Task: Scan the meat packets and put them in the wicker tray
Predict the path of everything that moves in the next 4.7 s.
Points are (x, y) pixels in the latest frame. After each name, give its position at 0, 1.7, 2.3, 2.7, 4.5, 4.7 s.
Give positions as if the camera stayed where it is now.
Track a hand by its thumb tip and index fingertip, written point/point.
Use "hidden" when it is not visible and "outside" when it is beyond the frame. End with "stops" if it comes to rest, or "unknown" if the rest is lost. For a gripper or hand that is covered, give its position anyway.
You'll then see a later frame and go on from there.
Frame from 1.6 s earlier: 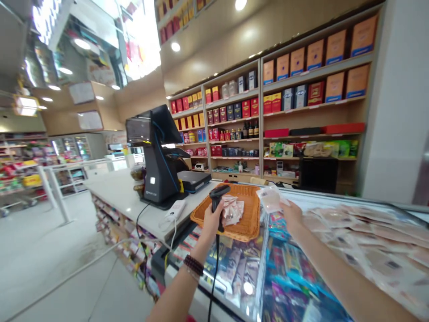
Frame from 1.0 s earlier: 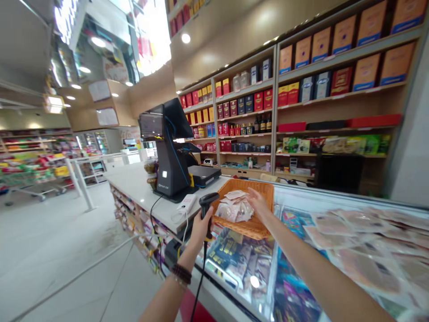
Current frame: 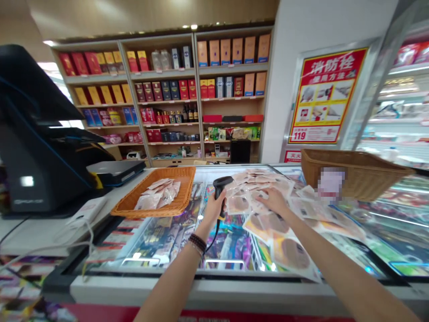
black handheld barcode scanner: (221, 187) (232, 192) (210, 182) (141, 184) (230, 189) (234, 190)
clear meat packet: (257, 199) (245, 179) (242, 180) (189, 174) hidden hidden
left hand: (230, 188)/(223, 197) (238, 195)/(233, 203) (217, 183)/(214, 193) (151, 184)/(148, 197) (238, 191)/(231, 202) (242, 193)/(236, 202)
right hand: (257, 197)/(261, 194) (246, 183)/(246, 181) (242, 183)/(245, 175) (191, 177)/(193, 174) unknown

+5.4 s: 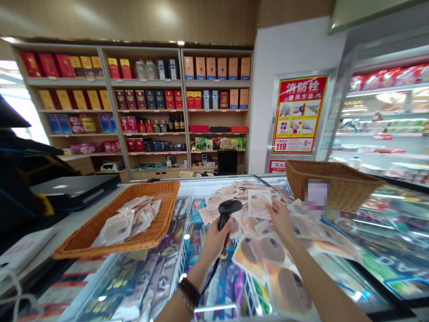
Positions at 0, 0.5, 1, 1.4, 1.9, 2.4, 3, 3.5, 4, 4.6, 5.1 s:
black handheld barcode scanner: (225, 209) (227, 208) (217, 205) (200, 207) (105, 211) (153, 207) (198, 204) (221, 213) (213, 207) (205, 205) (209, 207)
clear meat packet: (259, 203) (258, 201) (236, 201) (226, 205) (160, 203) (143, 216) hidden hidden hidden hidden hidden
clear meat packet: hidden hidden hidden hidden hidden hidden hidden (268, 206) (259, 196) (229, 197) (232, 197)
right hand: (265, 202)/(267, 204) (263, 201)/(264, 202) (242, 198)/(242, 199) (229, 201)/(231, 201) (162, 198)/(167, 199) (160, 208)/(159, 200) (253, 192)/(254, 188) (265, 208)/(270, 210) (262, 187)/(263, 188) (228, 201)/(232, 196) (230, 201)/(234, 198)

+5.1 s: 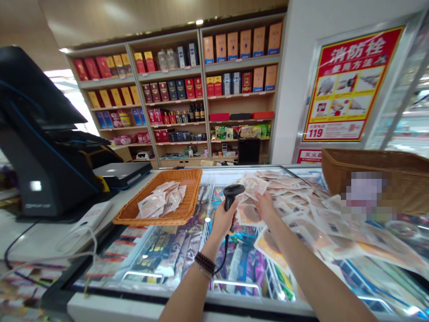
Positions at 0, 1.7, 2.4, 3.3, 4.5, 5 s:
black handheld barcode scanner: (232, 194) (123, 205) (191, 191) (230, 201) (236, 199) (178, 181)
clear meat packet: (255, 186) (163, 192) hidden hidden hidden hidden
clear meat packet: hidden hidden hidden (256, 196) (251, 186) (221, 175)
left hand: (241, 198)/(233, 207) (133, 205)/(129, 218) (199, 193)/(195, 201) (239, 203)/(231, 213) (243, 205)/(237, 212) (186, 183)/(182, 194)
right hand: (253, 190)/(257, 188) (173, 194)/(177, 185) (246, 189)/(247, 185) (262, 188)/(264, 194) (256, 192)/(262, 195) (225, 176)/(231, 179)

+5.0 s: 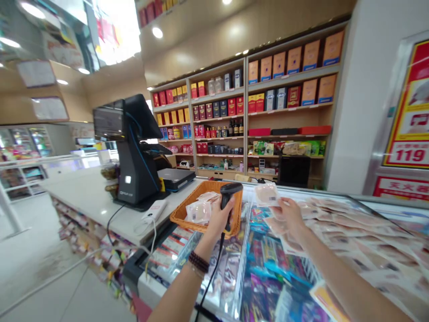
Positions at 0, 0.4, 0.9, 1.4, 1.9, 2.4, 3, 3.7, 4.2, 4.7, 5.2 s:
black handheld barcode scanner: (229, 193) (191, 196) (200, 200) (265, 210) (279, 225) (283, 225) (289, 229) (279, 219) (204, 191) (221, 196) (240, 202)
clear meat packet: (267, 194) (218, 191) hidden hidden hidden hidden hidden hidden hidden hidden hidden
clear meat packet: hidden hidden hidden (298, 230) (306, 233) (305, 228) (303, 220) (302, 218) (233, 188) (210, 194) hidden
left hand: (237, 197)/(230, 207) (198, 197)/(193, 210) (208, 203)/(202, 214) (279, 215)/(265, 222) (293, 233)/(278, 240) (293, 235)/(282, 242) (299, 240)/(287, 246) (291, 228)/(279, 235) (211, 194)/(205, 204) unknown
right hand: (273, 196)/(279, 200) (222, 189)/(226, 190) (238, 198)/(239, 194) (311, 217)/(313, 219) (299, 238)/(309, 223) unknown

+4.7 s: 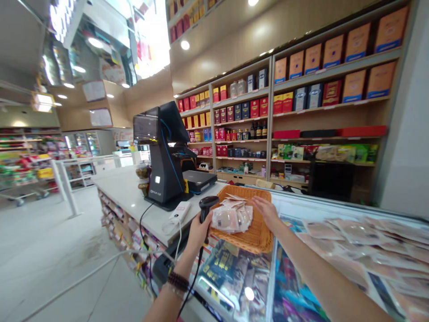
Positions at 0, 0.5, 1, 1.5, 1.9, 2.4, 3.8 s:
black handheld barcode scanner: (252, 205) (276, 214) (324, 245) (330, 247) (331, 247) (315, 231) (267, 205)
clear meat packet: (356, 280) (356, 280) (355, 273) (381, 249) (383, 249) (364, 235) hidden
right hand: (253, 200)/(255, 197) (337, 227)/(347, 231) (337, 279)/(338, 258) (378, 249)/(389, 254) (378, 248)/(393, 256) (365, 237)/(377, 241) (353, 217)/(353, 217)

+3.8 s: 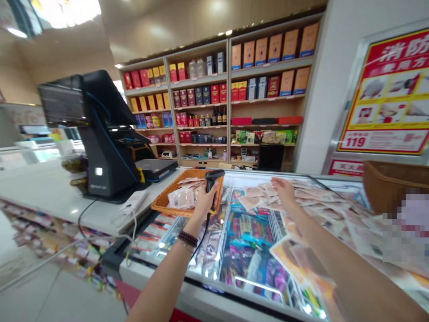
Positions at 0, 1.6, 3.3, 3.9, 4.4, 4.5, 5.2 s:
black handheld barcode scanner: (212, 180) (249, 198) (164, 184) (214, 182) (244, 197) stops
clear meat packet: (251, 201) (270, 199) hidden (186, 183) stops
left hand: (222, 181)/(214, 191) (258, 205)/(249, 212) (171, 183)/(167, 194) (223, 184)/(214, 193) (254, 199)/(244, 207) (252, 200)/(243, 208) (251, 202)/(244, 210)
right hand: (271, 180)/(271, 180) (280, 194)/(281, 196) unknown

